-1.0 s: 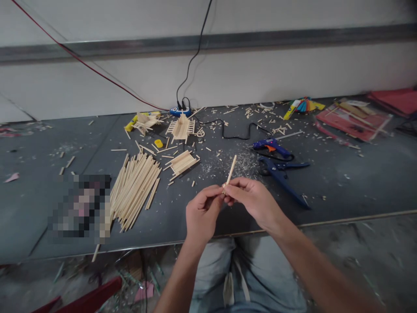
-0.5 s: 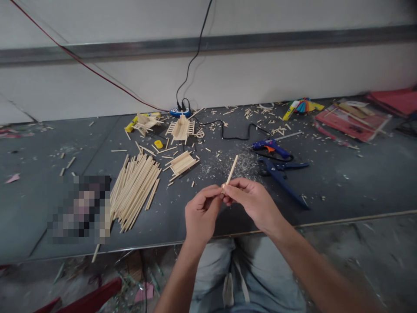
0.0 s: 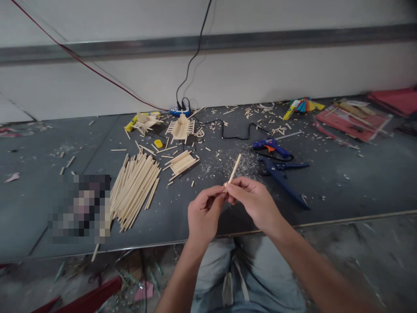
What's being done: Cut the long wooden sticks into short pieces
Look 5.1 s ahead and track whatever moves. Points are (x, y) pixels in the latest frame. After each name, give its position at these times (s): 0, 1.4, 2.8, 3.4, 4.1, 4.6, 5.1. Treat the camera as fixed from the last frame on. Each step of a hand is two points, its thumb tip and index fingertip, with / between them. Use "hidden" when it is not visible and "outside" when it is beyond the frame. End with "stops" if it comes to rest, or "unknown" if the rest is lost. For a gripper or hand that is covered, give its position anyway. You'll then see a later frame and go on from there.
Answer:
wooden stick: (233, 170) (233, 171) (237, 168) (237, 167) (243, 170) stops
left hand: (224, 196)/(225, 190) (227, 197)/(236, 199) (225, 190)/(232, 206) (226, 191)/(233, 204) (228, 192)/(232, 207) (230, 196)/(230, 189) (230, 197)/(227, 192)

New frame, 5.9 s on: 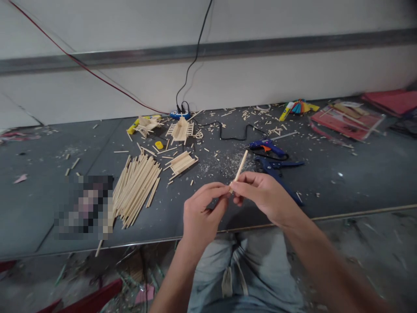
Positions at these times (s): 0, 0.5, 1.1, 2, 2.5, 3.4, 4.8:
wooden stick: (240, 169) (239, 170) (239, 170) (242, 170) (243, 170) (241, 171) (221, 167)
short wooden piece: (231, 185) (231, 187) (229, 188) (230, 188) (229, 189) (227, 185) (213, 178)
left hand: (224, 197)/(230, 192) (225, 199)/(230, 196) (226, 198)/(229, 193) (233, 196)/(235, 196) (233, 195)/(238, 198) (226, 188)/(230, 204) (212, 181)/(217, 189)
right hand: (232, 185)/(234, 193) (231, 187)/(235, 196) (230, 186)/(233, 194) (232, 185)/(238, 192) (231, 186)/(238, 192) (229, 185)/(229, 190) (277, 185)/(271, 166)

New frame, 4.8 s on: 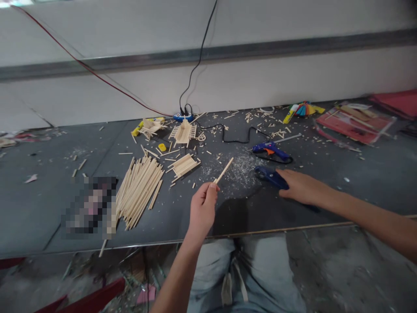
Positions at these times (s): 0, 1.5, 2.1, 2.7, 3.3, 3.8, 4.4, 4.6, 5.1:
wooden stick: (223, 171) (243, 177) (247, 181) (241, 180) (218, 179) (221, 181) (223, 193) (224, 198) hidden
blue cutting pliers: (276, 179) (261, 208) (258, 209) (251, 200) (258, 186) (266, 183) (270, 188) stops
short wooden piece: (215, 182) (229, 189) hidden hidden (218, 180) (220, 181) (221, 194) (221, 199) hidden
left hand: (214, 185)/(219, 193) (230, 198)/(233, 204) (233, 200)/(235, 203) (230, 195)/(231, 200) (219, 182)/(218, 190) (219, 185)/(223, 191) (224, 202)/(227, 212) (221, 202)/(223, 213) (225, 208)/(230, 198)
right hand: (280, 189)/(275, 170) (266, 227)/(258, 221) (262, 223)/(261, 225) (253, 211)/(258, 219) (261, 195)/(266, 198) (265, 193)/(268, 176) (228, 200)/(224, 195) (225, 205)/(223, 198) (227, 203)/(224, 202)

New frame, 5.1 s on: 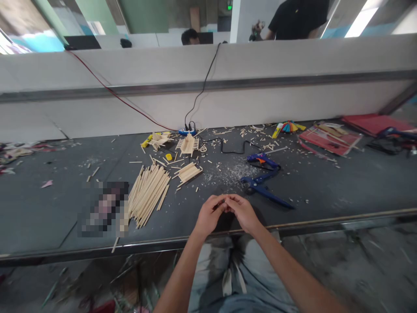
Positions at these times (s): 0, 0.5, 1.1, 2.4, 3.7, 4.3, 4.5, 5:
short wooden piece: hidden hidden hidden (224, 201) (216, 194) (200, 188) (200, 188) (222, 194)
left hand: (226, 205)/(229, 197) (226, 203)/(229, 201) (226, 204)/(229, 200) (225, 204)/(228, 201) (215, 197)/(217, 193) (199, 191)/(201, 187) (200, 190)/(202, 187) (221, 197)/(223, 194)

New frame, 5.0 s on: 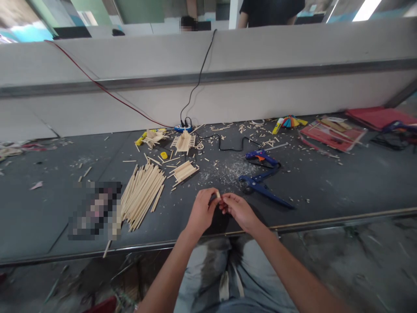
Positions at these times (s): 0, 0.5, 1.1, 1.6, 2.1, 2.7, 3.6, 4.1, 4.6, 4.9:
short wooden piece: (218, 196) (225, 199) (219, 202) hidden hidden (219, 200) (219, 202) (219, 204) (221, 207) (221, 209)
left hand: (217, 198)/(219, 195) (224, 204)/(227, 199) (218, 207)/(223, 201) (218, 207)/(224, 202) (219, 208)/(223, 200) (218, 205)/(224, 200) (219, 207)/(226, 201) (219, 208)/(224, 201) (220, 209)/(225, 202) (221, 209)/(223, 198)
right hand: (224, 199)/(222, 200) (225, 199)/(224, 202) (221, 201)/(219, 204) (221, 203)/(218, 204) (220, 203)/(221, 207) (223, 202)/(218, 203) (223, 201)/(220, 204) (222, 203)/(220, 206) stops

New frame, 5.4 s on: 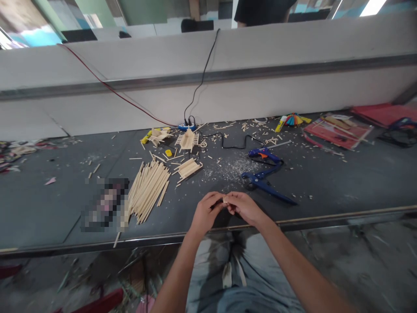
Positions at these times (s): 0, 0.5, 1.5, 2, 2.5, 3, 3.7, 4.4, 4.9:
wooden stick: (225, 199) (225, 199) (224, 199) (221, 200) (220, 195) (222, 194) (219, 197) (218, 193) (217, 191)
short wooden piece: (224, 200) (224, 200) (223, 199) (190, 187) (218, 196) (220, 194) (217, 197) (215, 194) (191, 187)
left hand: (224, 204)/(228, 199) (224, 204)/(226, 197) (222, 203)/(225, 197) (191, 190)/(190, 185) (219, 200)/(220, 193) (221, 201)/(222, 190) (218, 203)/(219, 193) (216, 199)/(217, 190) (190, 191)/(193, 185)
right hand: (226, 199)/(226, 203) (226, 199)/(225, 203) (226, 199)/(226, 202) (222, 196)/(220, 200) (221, 195)/(220, 200) (222, 195)/(221, 199) (219, 197)/(219, 202) (219, 193)/(219, 198) (216, 191)/(218, 197)

